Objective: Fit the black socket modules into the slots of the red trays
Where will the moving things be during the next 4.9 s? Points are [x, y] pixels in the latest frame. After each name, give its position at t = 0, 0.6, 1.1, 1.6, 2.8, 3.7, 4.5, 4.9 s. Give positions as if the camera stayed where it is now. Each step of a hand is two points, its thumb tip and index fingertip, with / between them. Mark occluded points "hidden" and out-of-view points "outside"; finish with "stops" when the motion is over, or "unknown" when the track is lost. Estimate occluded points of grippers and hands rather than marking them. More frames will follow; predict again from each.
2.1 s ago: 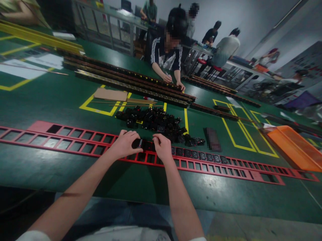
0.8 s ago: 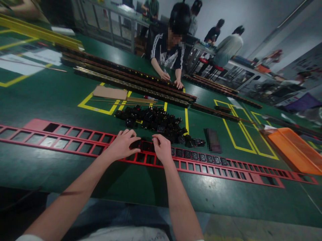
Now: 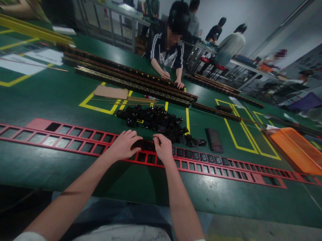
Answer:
left hand: [139, 148]/[142, 140] [141, 148]/[141, 142] [140, 149]/[141, 143] [134, 133]/[137, 130] [130, 134]/[133, 126] [134, 136]/[136, 128] [135, 135]/[135, 125] [131, 137]/[134, 130]
right hand: [156, 138]/[151, 137] [154, 140]/[150, 139] [154, 141]/[150, 140] [153, 140]/[149, 140] [136, 149]/[137, 142] [133, 150]/[136, 141] stops

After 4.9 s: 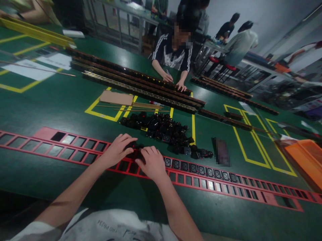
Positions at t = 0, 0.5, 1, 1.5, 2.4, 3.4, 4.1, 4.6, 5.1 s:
red slotted tray with sockets: [193, 168] [193, 168] [193, 168] [193, 168] [193, 168] [197, 169] [210, 172] stops
black socket module: [132, 146] [131, 154] [130, 154] [131, 155] [133, 154] [140, 156] [153, 159] stops
left hand: [134, 148]/[138, 140] [133, 158]/[136, 151] [132, 157]/[136, 150] [132, 158]/[135, 151] [129, 157]/[134, 151] [137, 158]/[139, 153] [150, 162]/[155, 154] [146, 159]/[148, 145] [141, 156]/[142, 147]
right hand: [136, 160]/[139, 150] [136, 160]/[138, 150] [137, 160]/[138, 150] [137, 160]/[139, 151] [137, 160]/[139, 151] [143, 161]/[143, 152] [157, 162]/[157, 155] [162, 146]/[164, 137] [163, 144]/[164, 144]

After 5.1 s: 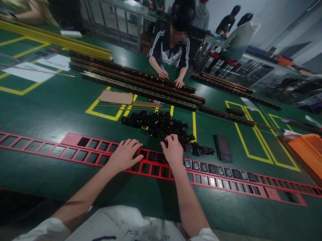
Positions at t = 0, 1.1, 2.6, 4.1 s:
black socket module: [167, 143] [142, 154] stops
right hand: [164, 142]/[165, 141] [145, 158]/[141, 151] [144, 159]/[142, 150] [145, 158]/[145, 152]

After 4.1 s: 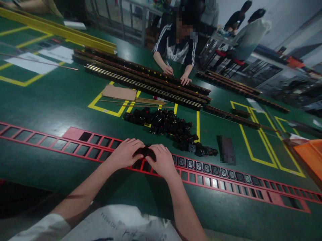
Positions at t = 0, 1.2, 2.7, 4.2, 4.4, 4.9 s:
black socket module: hidden hidden [185, 144] [144, 143] [144, 143] [141, 147]
left hand: [143, 154]/[145, 148] [143, 155]/[144, 148] [144, 155]/[147, 148] [137, 143]/[138, 142] [138, 147]/[141, 144] [145, 154]/[143, 144]
right hand: [147, 156]/[148, 149] [147, 157]/[148, 150] [181, 146]/[182, 138] [148, 148]/[150, 143] [145, 150]/[150, 141] [144, 151]/[145, 146]

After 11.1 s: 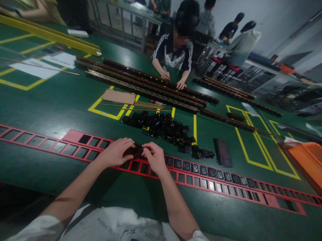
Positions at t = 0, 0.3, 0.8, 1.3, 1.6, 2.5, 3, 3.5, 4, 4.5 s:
red slotted tray with sockets: [212, 173] [212, 173] [212, 173] [219, 175] [224, 177] stops
black socket module: hidden hidden hidden hidden hidden [137, 127] [138, 135] [138, 137] stops
left hand: [132, 155]/[134, 150] [131, 156]/[135, 149] [112, 143]/[113, 142] [120, 143]/[120, 145] [129, 144]/[127, 147] [137, 132]/[141, 121] [140, 138]/[143, 134] [139, 141]/[141, 136] [138, 141]/[145, 134] [142, 144]/[144, 137]
right hand: [144, 149]/[141, 148] [144, 148]/[141, 148] [139, 154]/[137, 149] [145, 153]/[145, 152] [147, 152]/[153, 154] [146, 152]/[150, 153] stops

